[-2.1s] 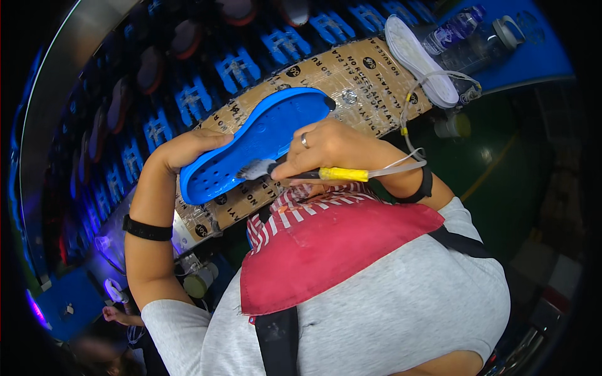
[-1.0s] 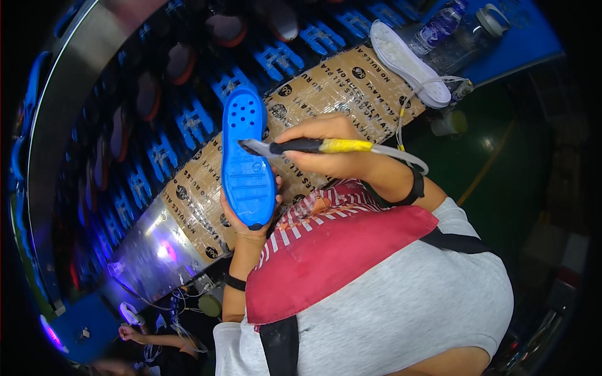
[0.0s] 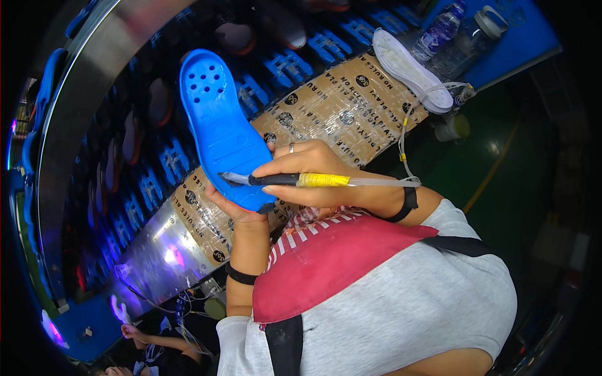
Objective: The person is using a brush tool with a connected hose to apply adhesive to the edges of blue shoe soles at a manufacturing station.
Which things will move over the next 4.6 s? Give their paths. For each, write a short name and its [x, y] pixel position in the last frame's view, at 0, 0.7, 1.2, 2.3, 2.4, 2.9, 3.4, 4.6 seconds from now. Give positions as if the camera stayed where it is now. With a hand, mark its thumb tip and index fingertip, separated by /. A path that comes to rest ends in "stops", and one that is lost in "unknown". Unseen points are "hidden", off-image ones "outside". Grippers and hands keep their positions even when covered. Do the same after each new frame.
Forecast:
glue brush with yellow-taped handle and hose: [285, 180] [294, 192] [299, 215] [312, 200] [286, 184] [310, 151] [317, 140] [368, 113]
blue shoe sole with orange trim: [224, 132] [193, 132] [242, 120] [265, 150] [264, 161] [296, 138] [273, 155] hidden
left hand: [203, 179]/[233, 136] [179, 187]/[203, 134] [181, 164]/[217, 130] [199, 162]/[238, 151] [213, 163]/[239, 149] [281, 122]/[277, 99] [264, 140]/[249, 108] unknown
right hand: [271, 201]/[256, 184] [282, 211]/[263, 195] [291, 227]/[274, 218] [298, 216]/[287, 205] [274, 209]/[263, 196] [296, 168]/[286, 151] [303, 155]/[295, 136] [358, 119]/[351, 103]

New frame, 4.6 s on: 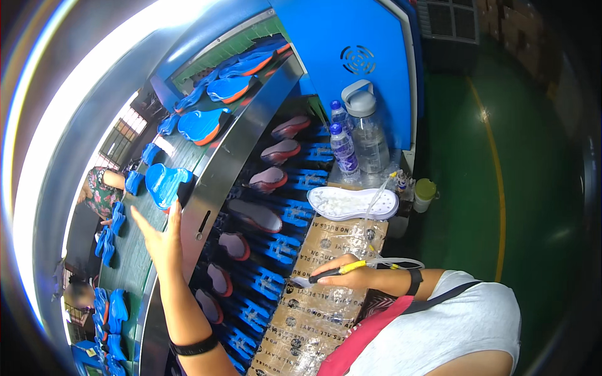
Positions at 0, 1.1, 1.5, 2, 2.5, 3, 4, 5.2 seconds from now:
glue brush with yellow-taped handle and hose: [327, 274] [324, 282] [317, 300] [317, 301] [324, 297] [325, 295] [281, 336] [302, 364]
blue shoe sole with orange trim: [118, 309] [118, 306] [118, 305] [121, 317] [118, 312] [146, 351] [281, 337] [240, 356]
right hand: [322, 283]/[314, 275] [317, 292]/[309, 284] [311, 310]/[304, 303] [312, 311]/[304, 303] [319, 307]/[310, 300] [319, 304]/[312, 296] [277, 343]/[265, 336] [304, 374]/[289, 369]

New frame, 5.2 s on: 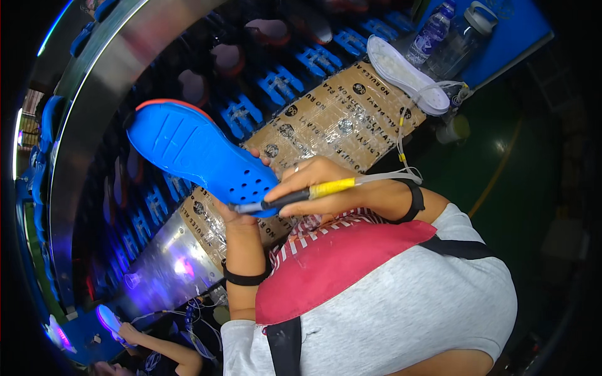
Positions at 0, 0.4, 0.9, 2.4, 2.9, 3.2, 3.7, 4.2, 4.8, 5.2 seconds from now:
glue brush with yellow-taped handle and hose: [293, 196] [298, 207] [297, 209] [305, 169] [258, 215] [267, 222] [279, 208] [281, 206] [300, 228] [290, 227]
blue shoe sole with orange trim: [202, 158] [231, 135] [274, 160] [250, 179] [234, 158] [228, 157] [202, 163] [186, 159] [236, 149] [268, 175]
left hand: [201, 184]/[235, 150] [213, 170]/[239, 150] [250, 160]/[266, 169] [228, 205]/[258, 181] [225, 204]/[248, 177] [223, 200]/[249, 167] [193, 206]/[216, 158] [183, 213]/[204, 159] [188, 189]/[227, 153] [218, 174]/[245, 165]
right hand: [287, 214]/[271, 197] [296, 220]/[279, 209] [294, 221]/[280, 217] [296, 181]/[283, 167] [255, 213]/[241, 204] [260, 223]/[243, 215] [275, 226]/[256, 216] [275, 217]/[259, 203] [297, 241]/[281, 237] [286, 230]/[268, 233]

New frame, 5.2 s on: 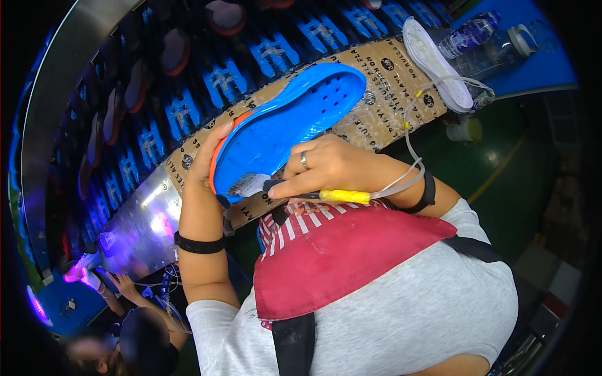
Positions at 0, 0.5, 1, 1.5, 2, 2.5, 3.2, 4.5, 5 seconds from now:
glue brush with yellow-taped handle and hose: [303, 193] [309, 200] [345, 130] [459, 109] [451, 106] [440, 78] [413, 86] [404, 109] [413, 106]
blue shoe sole with orange trim: [282, 130] [263, 145] [278, 109] hidden hidden hidden hidden hidden hidden
left hand: [225, 119]/[257, 115] [213, 135]/[241, 131] [237, 124]/[275, 111] unknown
right hand: [296, 196]/[277, 196] [303, 205]/[287, 200] [336, 141]/[328, 121] [452, 112]/[450, 91] [445, 108]/[442, 91] [433, 79]/[430, 62] [406, 91]/[400, 73] [390, 113]/[385, 91] [402, 108]/[391, 90]

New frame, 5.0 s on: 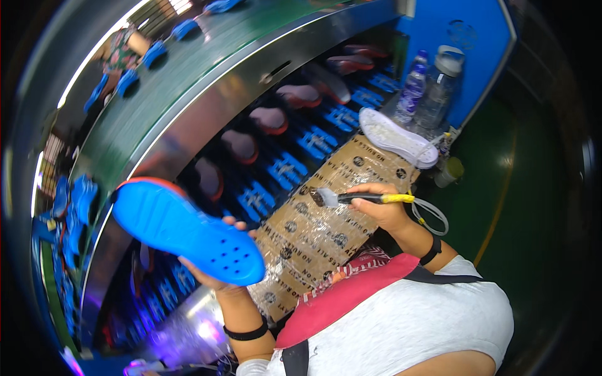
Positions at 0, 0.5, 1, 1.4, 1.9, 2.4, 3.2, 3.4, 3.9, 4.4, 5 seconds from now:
glue brush with yellow-taped handle and hose: [362, 197] [290, 239] [292, 278] [292, 283] [295, 278] [311, 280] [312, 252] [314, 247] [278, 254] [270, 274] [284, 289]
blue shoe sole with orange trim: [186, 231] [274, 237] [242, 240] [221, 251] [248, 228] [283, 247] [227, 253] [256, 270] [264, 259] [248, 250] [221, 254]
left hand: [179, 258]/[215, 217] [270, 258]/[293, 241] [244, 258]/[268, 237] [222, 262]/[245, 238] [230, 249]/[251, 237] [263, 247]/[276, 252] [219, 272]/[234, 249] [232, 287]/[258, 260] [247, 283]/[269, 258] [236, 282]/[247, 249] [214, 285]/[230, 244]
right hand: [354, 202]/[346, 192] [280, 243]/[270, 230] [284, 280]/[273, 274] [289, 295]/[274, 287] [295, 289]/[281, 285] [310, 288]/[297, 291] [311, 265]/[298, 257] [311, 259]/[300, 249] [273, 258]/[263, 248] [263, 273]/[254, 267] [283, 307]/[267, 300]

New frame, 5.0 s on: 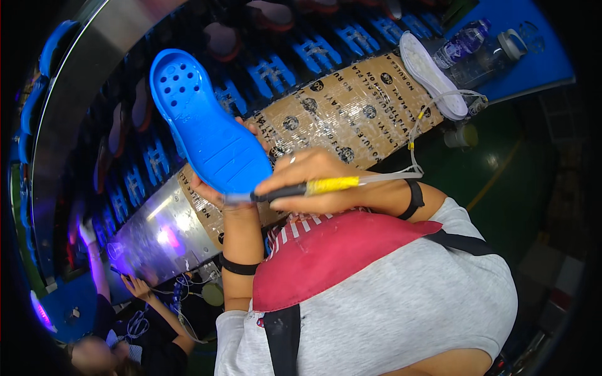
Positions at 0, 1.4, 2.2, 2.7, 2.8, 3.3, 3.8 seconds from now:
glue brush with yellow-taped handle and hose: [292, 191] [307, 212] [304, 172] [421, 119] [453, 119] [463, 135] [427, 143]
blue shoe sole with orange trim: [209, 129] [278, 144] [280, 141] [349, 77] [400, 40] hidden hidden
blue shoe sole with orange trim: [56, 60] [56, 60] [56, 60] [56, 60] [56, 60] [56, 60] [62, 49]
left hand: [188, 172]/[222, 120] [222, 137]/[257, 129] [232, 141]/[264, 137] [280, 88]/[315, 78] [327, 48]/[365, 45] unknown
right hand: [283, 217]/[263, 203] [302, 222]/[286, 219] [294, 188]/[282, 173] [406, 127]/[406, 103] [442, 123]/[442, 102] [455, 137]/[455, 121] [418, 151]/[415, 133]

